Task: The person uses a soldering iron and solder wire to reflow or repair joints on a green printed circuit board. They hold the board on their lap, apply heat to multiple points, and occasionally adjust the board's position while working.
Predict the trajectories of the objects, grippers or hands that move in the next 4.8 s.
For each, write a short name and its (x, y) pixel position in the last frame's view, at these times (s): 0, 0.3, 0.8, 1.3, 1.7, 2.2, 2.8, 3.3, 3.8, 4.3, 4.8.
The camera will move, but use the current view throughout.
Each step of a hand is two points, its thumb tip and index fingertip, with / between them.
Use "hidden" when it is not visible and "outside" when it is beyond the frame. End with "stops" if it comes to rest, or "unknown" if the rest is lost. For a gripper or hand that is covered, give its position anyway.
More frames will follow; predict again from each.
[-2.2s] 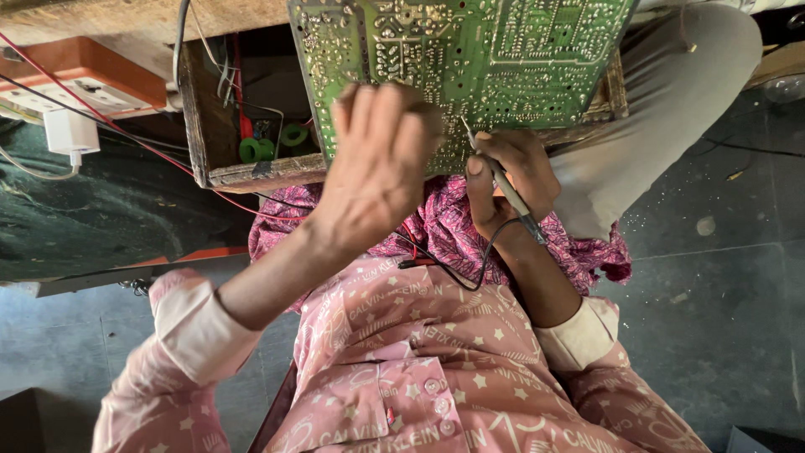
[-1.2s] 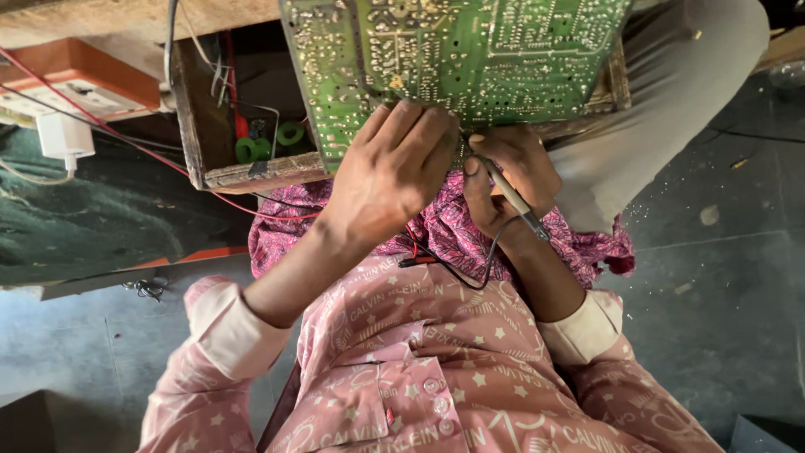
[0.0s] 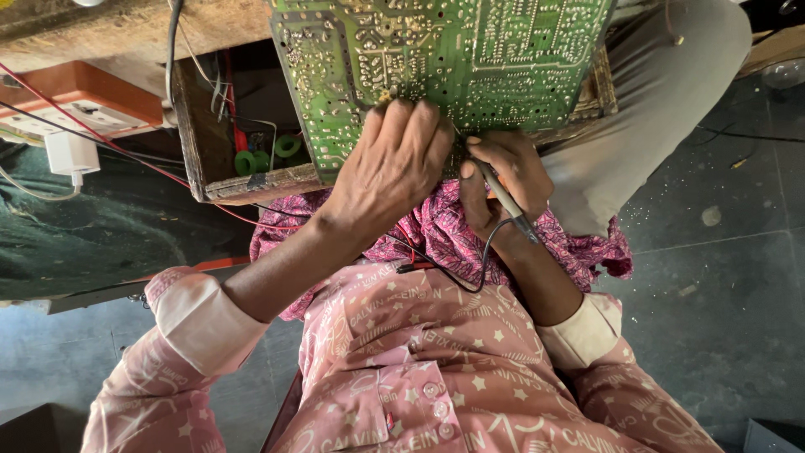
grey pen-shaped soldering iron: (499, 193) (498, 190) (471, 201) (454, 205) (458, 206) (457, 211) (457, 213) (465, 206) (463, 207) (453, 212) (453, 212)
left hand: (425, 149)/(434, 121) (388, 184)/(390, 175) (364, 238)/(351, 243) (386, 240)/(372, 236) (385, 222)/(380, 204) (414, 179)/(427, 123) (408, 184)/(428, 128) (409, 177)/(431, 119) (410, 178)/(406, 158) (415, 176)/(429, 128) (417, 174)/(431, 130)
right hand: (466, 160)/(476, 144) (465, 161)/(473, 145) (440, 168)/(446, 153) (432, 167)/(437, 152) (434, 168)/(438, 154) (434, 168)/(437, 154) (435, 167)/(434, 158) (443, 158)/(448, 151) (438, 162)/(442, 155) (432, 172)/(435, 156) (434, 169)/(435, 157)

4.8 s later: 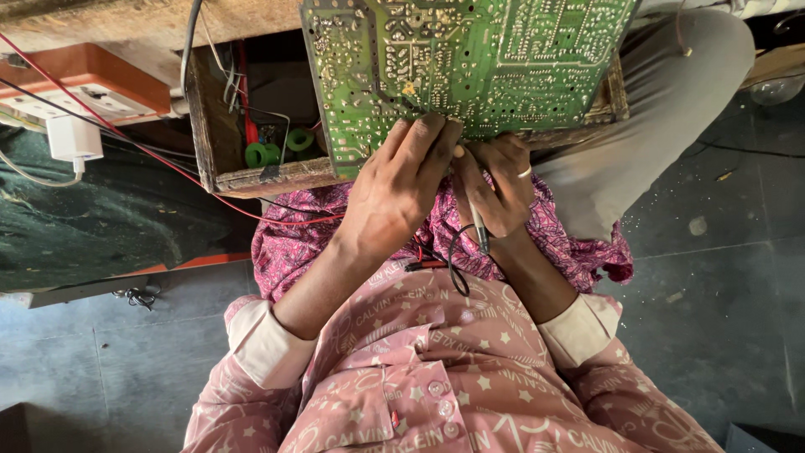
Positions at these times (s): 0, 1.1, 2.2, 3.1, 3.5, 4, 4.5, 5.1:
grey pen-shaped soldering iron: (473, 205) (519, 187) (380, 167) (444, 146) (480, 206) (498, 187) (507, 190) (488, 205)
left hand: (437, 166)/(455, 121) (358, 171)/(346, 171) (275, 178)/(253, 171) (286, 174)/(263, 163) (336, 180)/(283, 130) (361, 181)/(319, 137) (367, 185)/(325, 144) (365, 186)/(326, 146)
right hand: (453, 162)/(458, 148) (503, 157)/(511, 129) (380, 143)/(349, 121) (427, 133)/(411, 115) (454, 163)/(457, 136) (461, 148)/(466, 136) (456, 158)/(468, 142) (461, 159)/(466, 146)

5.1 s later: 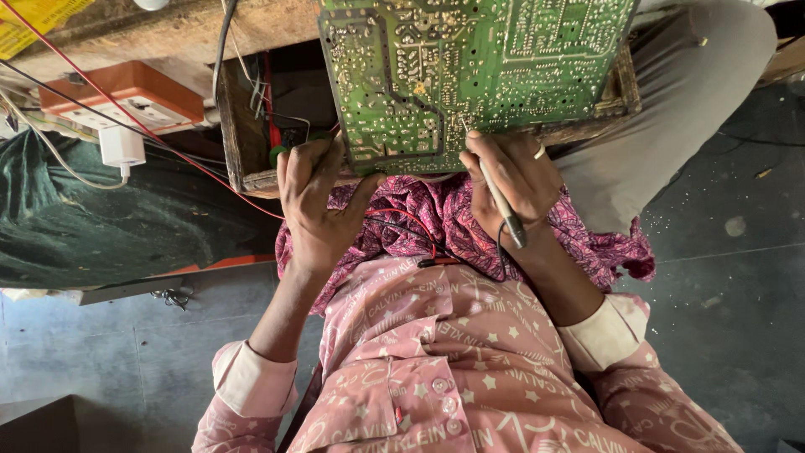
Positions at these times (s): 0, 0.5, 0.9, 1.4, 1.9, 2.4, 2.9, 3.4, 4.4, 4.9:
grey pen-shaped soldering iron: (496, 190) (514, 179) (524, 168) (532, 165) (547, 143) (543, 147) (546, 144) (514, 161) (543, 149) (538, 152)
right hand: (468, 147)/(472, 133) (470, 151)/(480, 134) (471, 144)/(478, 124) (486, 145)/(498, 125) (485, 135)/(498, 125) (482, 141)/(493, 129) (485, 138)/(497, 127) (464, 151)/(471, 144) (485, 142)/(501, 134) (483, 141)/(501, 138)

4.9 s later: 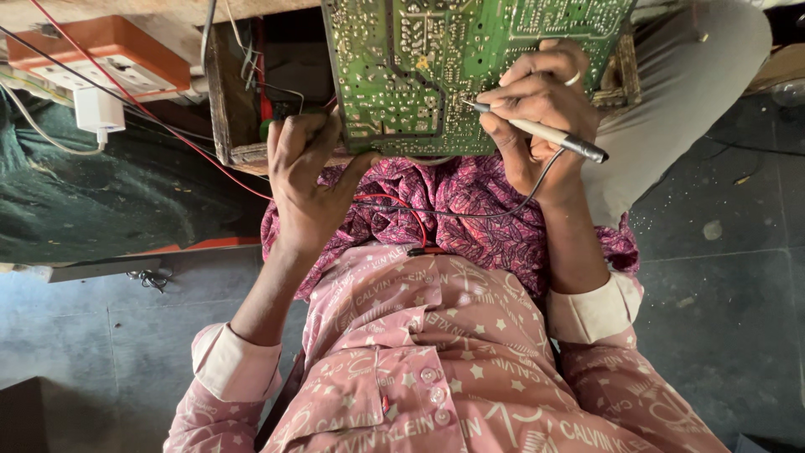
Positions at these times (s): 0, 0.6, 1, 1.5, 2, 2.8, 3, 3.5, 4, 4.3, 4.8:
grey pen-shaped soldering iron: (538, 130) (536, 130) (545, 130) (478, 189) (479, 172) (474, 170) (469, 171) (473, 182) (459, 177) (462, 178) (454, 174)
right hand: (483, 115)/(501, 114) (481, 116)/(498, 113) (483, 120)/(500, 114) (455, 135)/(471, 144) (452, 126)/(467, 130) (447, 125)/(461, 128) (445, 125)/(458, 132) (446, 133)/(461, 142) (441, 127)/(451, 140) (442, 131)/(453, 139) (439, 122)/(448, 129)

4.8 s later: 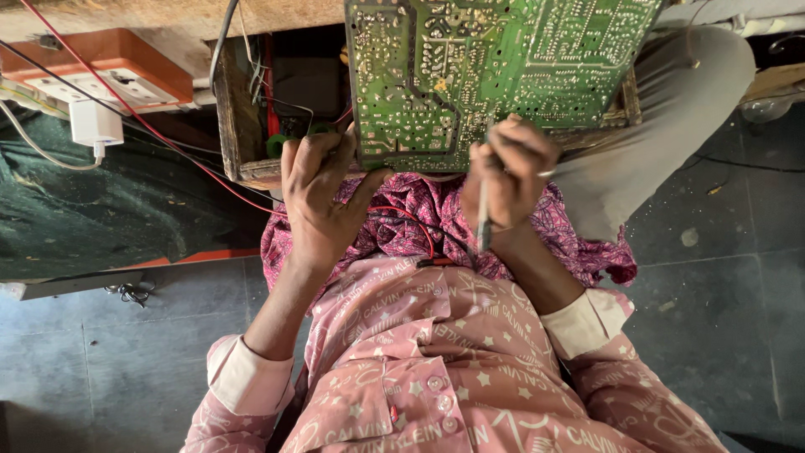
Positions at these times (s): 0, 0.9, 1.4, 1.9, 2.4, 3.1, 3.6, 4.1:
grey pen-shaped soldering iron: (484, 195) (470, 200) (457, 201) (464, 204) (475, 194) (540, 202) (565, 202) (573, 201)
left hand: (387, 174)/(353, 130) (385, 174)/(350, 132) (381, 177)/(348, 134) (379, 174)/(346, 136) (381, 172)/(343, 121) (496, 131)/(500, 116) (500, 141)/(500, 125) (497, 134)/(495, 122)
right hand: (469, 145)/(480, 152) (450, 155)/(460, 158) (447, 148)/(454, 149) (447, 154)/(447, 158) (456, 159)/(460, 152) (515, 161)/(525, 162) (530, 158)/(548, 159) (537, 165)/(553, 160)

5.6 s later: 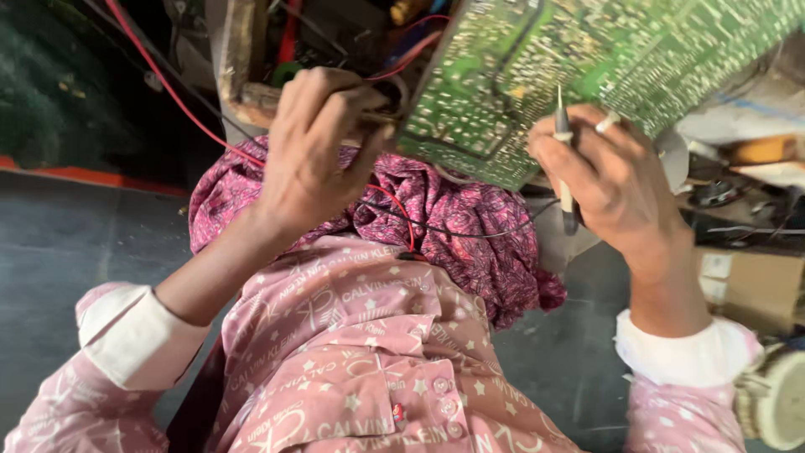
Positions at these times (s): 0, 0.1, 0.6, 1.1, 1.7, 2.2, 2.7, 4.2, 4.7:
grey pen-shaped soldering iron: (565, 166) (550, 166) (494, 149) (489, 146) (506, 141) (532, 166) (533, 177) (558, 176) (531, 165)
green printed circuit board: (591, 69) (591, 69) (591, 69) (591, 69) (591, 69) (571, 61) (568, 72) stops
left hand: (383, 129)/(371, 95) (378, 126)/(364, 99) (355, 127)/(347, 97) (351, 128)/(348, 102) (351, 134)/(348, 109) (352, 133)/(353, 107) (359, 132)/(356, 109) (392, 150)/(382, 125) (389, 149)/(378, 125)
right hand: (546, 156)/(537, 146) (543, 153)/(523, 144) (527, 163)/(504, 157) (513, 155)/(498, 156) (512, 156)/(500, 144) (507, 150)/(507, 161) (502, 151)/(513, 166) (520, 148)/(545, 152) (503, 146)/(515, 155)

